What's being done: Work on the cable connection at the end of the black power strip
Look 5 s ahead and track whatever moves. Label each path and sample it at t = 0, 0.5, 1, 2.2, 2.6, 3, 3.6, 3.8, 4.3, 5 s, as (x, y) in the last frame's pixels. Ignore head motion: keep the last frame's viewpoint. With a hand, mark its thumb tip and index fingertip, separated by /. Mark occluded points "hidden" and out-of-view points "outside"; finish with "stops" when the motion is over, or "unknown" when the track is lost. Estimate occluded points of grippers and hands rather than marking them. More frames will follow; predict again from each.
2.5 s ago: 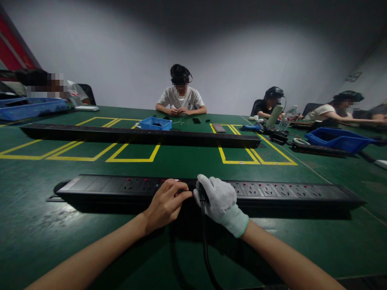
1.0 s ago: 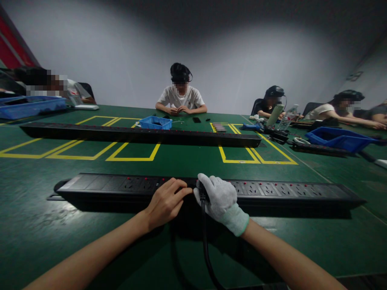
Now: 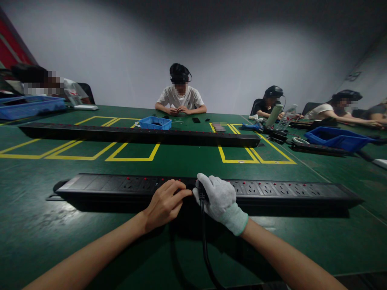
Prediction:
black power cord with plug: (203, 217) (202, 216) (202, 216) (219, 221) (207, 205) (196, 205) (181, 218) stops
left hand: (181, 195)/(191, 192) (180, 196)/(191, 194) (178, 196)/(192, 194) (180, 195)/(189, 191) (165, 180)/(168, 184) (165, 182)/(168, 186) (170, 184)/(176, 185) (168, 184)/(176, 184) (169, 183)/(175, 182) (171, 182)/(175, 183)
right hand: (197, 188)/(200, 177) (197, 188)/(199, 177) (197, 188)/(199, 177) (202, 184)/(203, 176) (180, 173)/(187, 173) (177, 172)/(183, 171) (182, 192)/(181, 174) stops

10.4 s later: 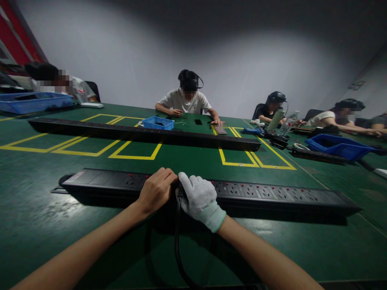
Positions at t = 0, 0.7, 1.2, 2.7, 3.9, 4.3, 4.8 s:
black power cord with plug: (178, 215) (178, 215) (178, 215) (186, 206) (163, 211) (158, 214) (155, 212)
left hand: (170, 180)/(176, 182) (170, 180)/(175, 182) (171, 180)/(176, 183) (167, 180)/(174, 178) (161, 165)/(159, 161) (153, 173)/(168, 168) (151, 179)/(169, 174)
right hand: (181, 192)/(182, 174) (182, 192)/(182, 174) (182, 192)/(182, 174) (179, 178)/(183, 171) (158, 174)/(166, 171) (160, 183)/(166, 176) (162, 190)/(166, 172)

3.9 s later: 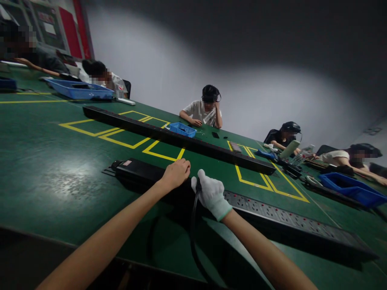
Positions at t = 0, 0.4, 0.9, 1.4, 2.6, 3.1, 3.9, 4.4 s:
left hand: (193, 170)/(191, 166) (187, 176)/(199, 174) (185, 181)/(199, 179) (185, 180)/(197, 179) (189, 178)/(197, 179) stops
right hand: (194, 178)/(198, 176) (195, 186)/(199, 181) (196, 193)/(200, 177) stops

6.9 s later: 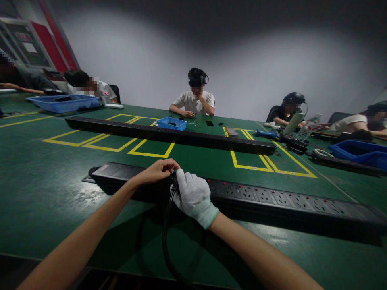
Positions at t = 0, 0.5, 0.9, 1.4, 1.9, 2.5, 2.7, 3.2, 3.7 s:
black power cord with plug: (169, 208) (169, 208) (169, 208) (169, 208) (169, 208) (169, 208) (170, 208) (178, 202) (183, 197)
left hand: (167, 173)/(179, 171) (166, 174)/(179, 172) (164, 175)/(179, 171) (164, 175)/(179, 171) (165, 175)/(180, 171) (170, 173)/(179, 171) (171, 173)/(179, 171) (179, 170)/(179, 170) (173, 156)/(176, 155)
right hand: (176, 187)/(179, 171) (176, 187)/(179, 171) (176, 187)/(179, 171) (176, 188)/(180, 171) (176, 188)/(179, 171) (174, 186)/(178, 172) (172, 181)/(178, 173) (173, 171)/(180, 170) (159, 169)/(166, 167)

